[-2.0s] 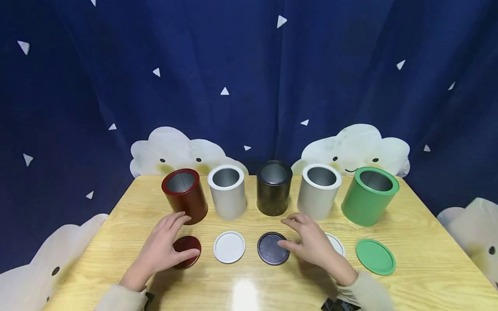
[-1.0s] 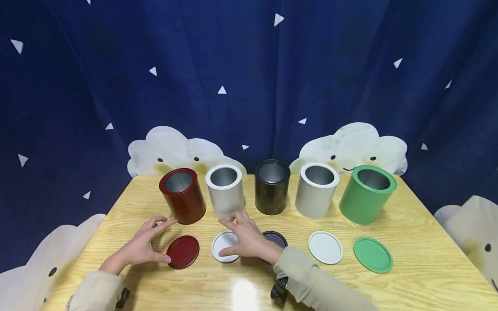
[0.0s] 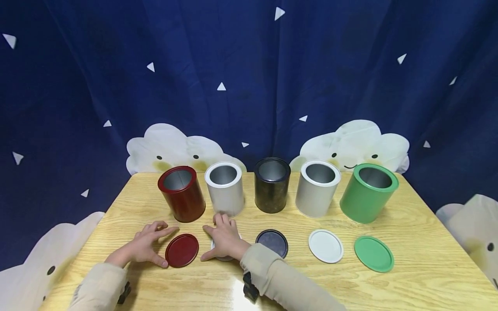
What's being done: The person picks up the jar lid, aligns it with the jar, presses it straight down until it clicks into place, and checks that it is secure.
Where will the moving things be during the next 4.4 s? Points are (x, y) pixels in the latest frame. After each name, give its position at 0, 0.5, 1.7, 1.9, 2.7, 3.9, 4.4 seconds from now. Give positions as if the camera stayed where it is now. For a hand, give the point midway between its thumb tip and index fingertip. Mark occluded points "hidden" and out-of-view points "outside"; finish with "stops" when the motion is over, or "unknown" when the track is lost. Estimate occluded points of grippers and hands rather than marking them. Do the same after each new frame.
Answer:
dark red jar lid: (182, 251) (184, 249) (183, 244) (183, 243) (181, 233) (174, 214) (173, 204)
left hand: (177, 245) (179, 247) (177, 243) (177, 242) (173, 232) (164, 216) (164, 208)
right hand: (204, 242) (197, 246) (196, 241) (196, 240) (195, 230) (189, 212) (187, 204)

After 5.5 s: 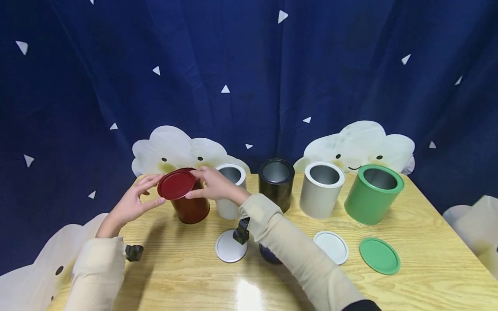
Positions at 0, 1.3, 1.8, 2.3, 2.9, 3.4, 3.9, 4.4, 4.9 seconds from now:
left hand: (167, 188) (173, 181) stops

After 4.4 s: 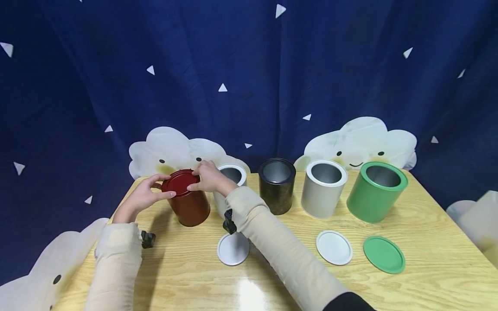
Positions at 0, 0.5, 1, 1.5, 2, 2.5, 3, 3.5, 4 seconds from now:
left hand: (175, 185) (175, 185) (173, 182) (174, 187) (182, 194) (191, 202) (201, 212) (212, 221) (218, 232)
right hand: (193, 180) (193, 180) (195, 178) (201, 182) (211, 189) (223, 197) (233, 206) (242, 217) (245, 232)

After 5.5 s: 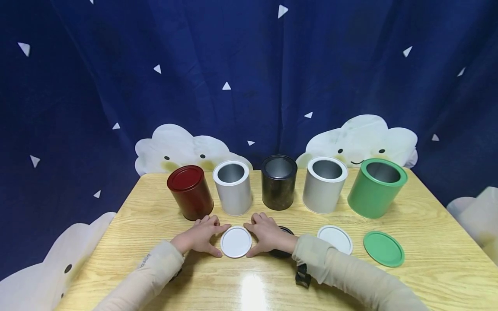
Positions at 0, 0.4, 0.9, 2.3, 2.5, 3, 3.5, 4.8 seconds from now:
white jar lid: (236, 242) (236, 242) (236, 240) (235, 225) (236, 220) (236, 212) (236, 204) (230, 179)
left hand: (229, 240) (230, 240) (230, 238) (228, 223) (227, 220) (226, 213) (226, 206) (222, 182)
right hand: (248, 242) (246, 242) (247, 240) (248, 223) (247, 219) (247, 212) (247, 205) (242, 180)

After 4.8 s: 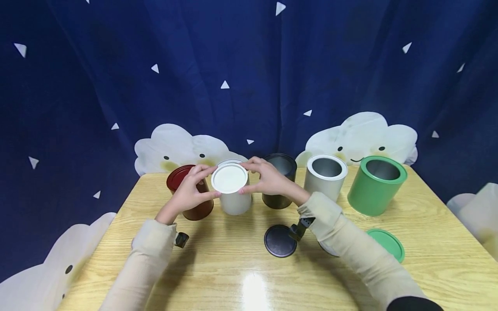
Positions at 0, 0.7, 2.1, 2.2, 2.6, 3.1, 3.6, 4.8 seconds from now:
left hand: (221, 181) (222, 172) stops
right hand: (241, 179) (239, 168) stops

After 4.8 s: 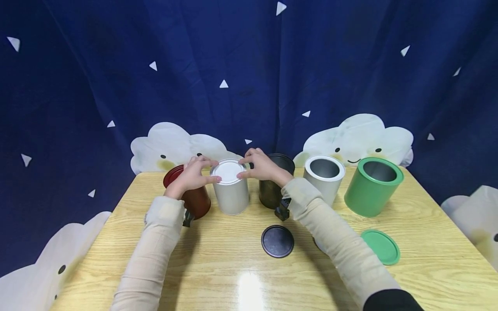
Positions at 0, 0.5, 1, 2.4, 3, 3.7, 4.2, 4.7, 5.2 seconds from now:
left hand: (222, 172) (223, 171) (225, 178) (241, 199) (253, 216) (263, 228) (265, 231) (266, 235) (267, 237)
right hand: (241, 170) (243, 170) (250, 174) (277, 194) (287, 208) (290, 222) (290, 228) (289, 235) (289, 239)

